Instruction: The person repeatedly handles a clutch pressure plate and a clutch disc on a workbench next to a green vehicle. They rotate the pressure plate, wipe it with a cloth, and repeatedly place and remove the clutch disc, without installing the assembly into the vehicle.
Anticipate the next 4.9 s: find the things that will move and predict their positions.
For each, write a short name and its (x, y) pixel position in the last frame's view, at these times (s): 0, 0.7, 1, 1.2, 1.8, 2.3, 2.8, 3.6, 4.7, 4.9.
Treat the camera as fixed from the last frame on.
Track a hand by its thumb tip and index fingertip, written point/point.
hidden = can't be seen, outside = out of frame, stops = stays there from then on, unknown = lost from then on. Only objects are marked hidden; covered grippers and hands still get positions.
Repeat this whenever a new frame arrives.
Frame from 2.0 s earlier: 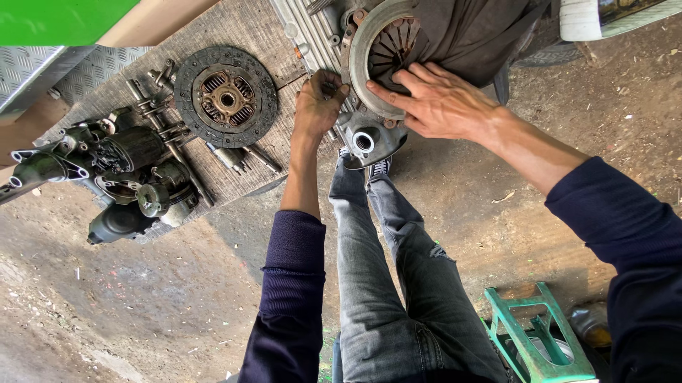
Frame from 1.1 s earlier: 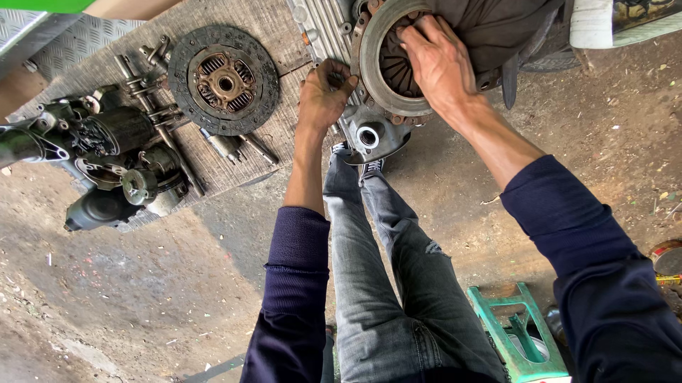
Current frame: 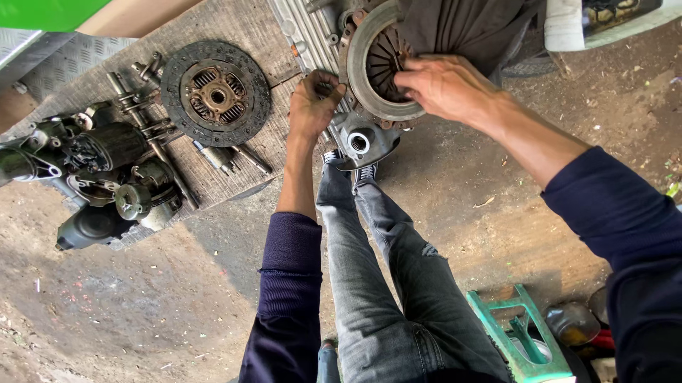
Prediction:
dark brown cloth: (469, 30) (476, 24) (490, 35) (479, 28) (479, 37) (480, 32) (472, 31) (495, 48) (446, 22) (511, 18)
right hand: (420, 87)/(403, 83) (417, 64)/(401, 47) (433, 59)/(405, 41) (436, 77)/(430, 77) (399, 68)/(394, 56) (401, 57)/(403, 68) (420, 68)/(411, 56) (405, 72)/(403, 56) outside/(418, 12) outside/(410, 10)

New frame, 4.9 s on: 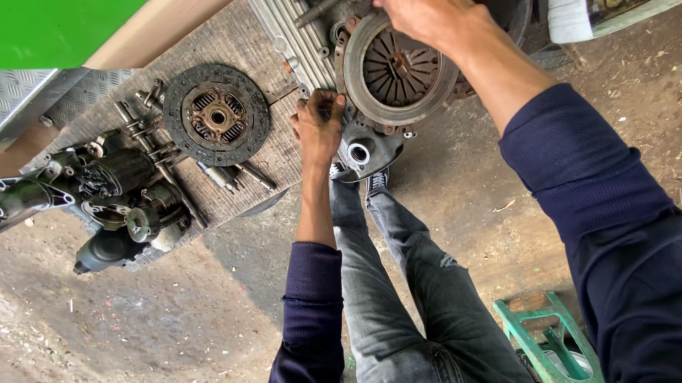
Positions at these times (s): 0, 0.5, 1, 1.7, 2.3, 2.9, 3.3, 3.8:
dark brown cloth: (501, 15) (488, 55) (456, 44) (457, 67) (454, 70) (450, 74) (451, 72) (518, 50)
right hand: outside/(398, 18) (470, 31)/(476, 39) (470, 63)/(470, 58) (439, 137)/(417, 124) (434, 141)/(400, 137) (435, 142)/(393, 135) (437, 141)/(404, 138) (508, 48)/(509, 43)

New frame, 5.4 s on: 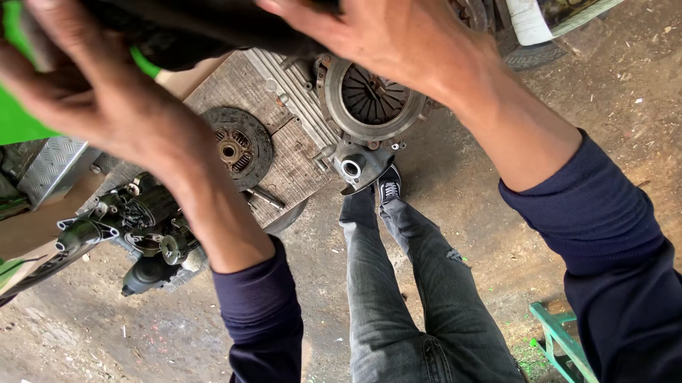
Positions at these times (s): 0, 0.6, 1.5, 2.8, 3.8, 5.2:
round metal clutch pressure plate: (375, 91) (375, 91) (400, 86) (400, 88) (401, 90) (390, 89)
dark brown cloth: (218, 27) (173, 93) (276, 100) (274, 103) (274, 117) (280, 133)
left hand: (80, 34)/(15, 13) (73, 132)/(55, 123) (341, 117)/(334, 115) (332, 98)/(337, 81) (346, 129)/(339, 123) (377, 179)/(376, 162)
right hand: (311, 14)/outside (246, 150)/(235, 131) (447, 101)/(463, 80) (447, 102)/(459, 86) (446, 104)/(459, 89) (457, 122)/(473, 102)

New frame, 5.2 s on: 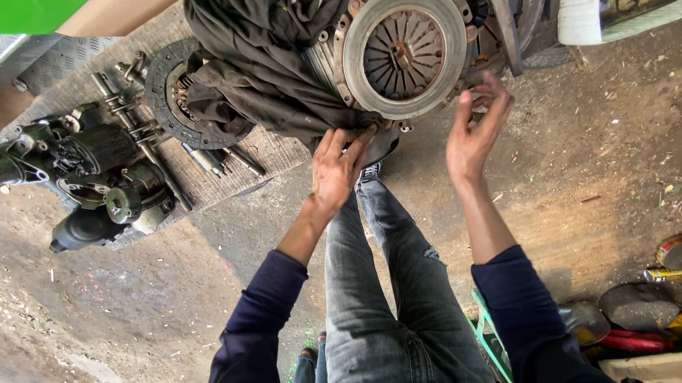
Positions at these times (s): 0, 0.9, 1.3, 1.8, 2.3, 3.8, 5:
dark brown cloth: (266, 69) (248, 24) (254, 36) (241, 37) (278, 13) (255, 46) (255, 46)
wooden-handled wire brush: (506, 30) (506, 30) (506, 30) (506, 30) (506, 30) outside outside
left hand: (366, 145)/(369, 125) (326, 107)/(322, 104) (366, 144)/(367, 137) (192, 94)/(183, 96) (281, 94)/(258, 82) outside (345, 76)/(326, 77)
right hand: (462, 98)/(483, 78) (428, 160)/(443, 137) (380, 160)/(397, 118) (428, 146)/(442, 123) (459, 88)/(478, 59) outside (448, 46)/(460, 33)

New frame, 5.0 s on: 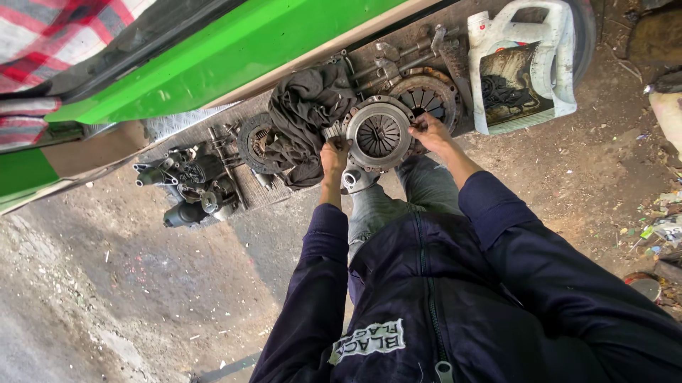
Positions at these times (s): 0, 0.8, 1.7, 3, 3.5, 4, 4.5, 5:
round metal clutch pressure plate: (379, 134) (421, 100) (420, 87) (409, 110) (407, 117) (411, 118) (412, 111) (420, 107)
left hand: (351, 140)/(340, 140) (388, 102)/(374, 92) (377, 91)/(372, 76) (375, 137)/(376, 140) (375, 142)/(377, 145) (383, 146)/(384, 148) (392, 142)/(392, 144) (386, 142)/(386, 139)
right hand: (409, 131)/(417, 124) (460, 102)/(473, 91) (463, 109)/(466, 107) (426, 150)/(438, 137) (445, 128)/(450, 124) (450, 121)/(453, 120) (454, 100)/(457, 99) (456, 76)/(467, 70)

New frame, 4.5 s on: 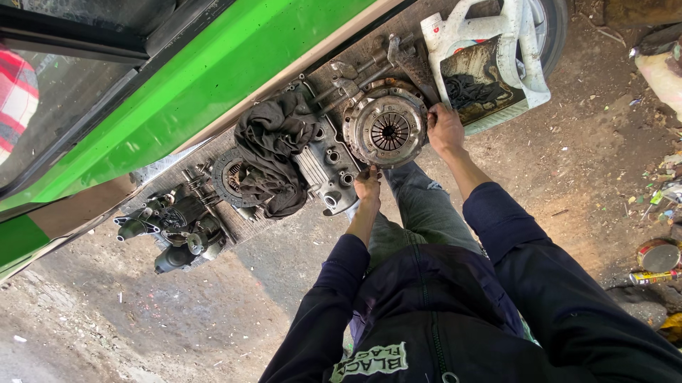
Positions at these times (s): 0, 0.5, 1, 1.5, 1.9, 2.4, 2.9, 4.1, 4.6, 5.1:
wooden-handled wire brush: (420, 74) (420, 64) (410, 58) (425, 116) (379, 155) (385, 140) (417, 123) (423, 122) (404, 135) (415, 128)
left hand: (374, 165)/(374, 166) (368, 169)/(367, 164) (350, 170)/(352, 167) (344, 177)/(346, 171) (324, 199)/(326, 194) (334, 192)/(336, 186) (363, 173)/(362, 162) (370, 166)/(365, 155) (366, 170)/(361, 160) (356, 160)/(349, 149)
right hand: (428, 116)/(431, 114) (427, 90)/(437, 81) (415, 91)/(430, 80) (421, 137)/(428, 127) (407, 158)/(404, 153) (408, 156)/(400, 136) (421, 162)/(417, 135) (424, 146)/(438, 135) (427, 154)/(431, 146) (433, 155)/(439, 149)

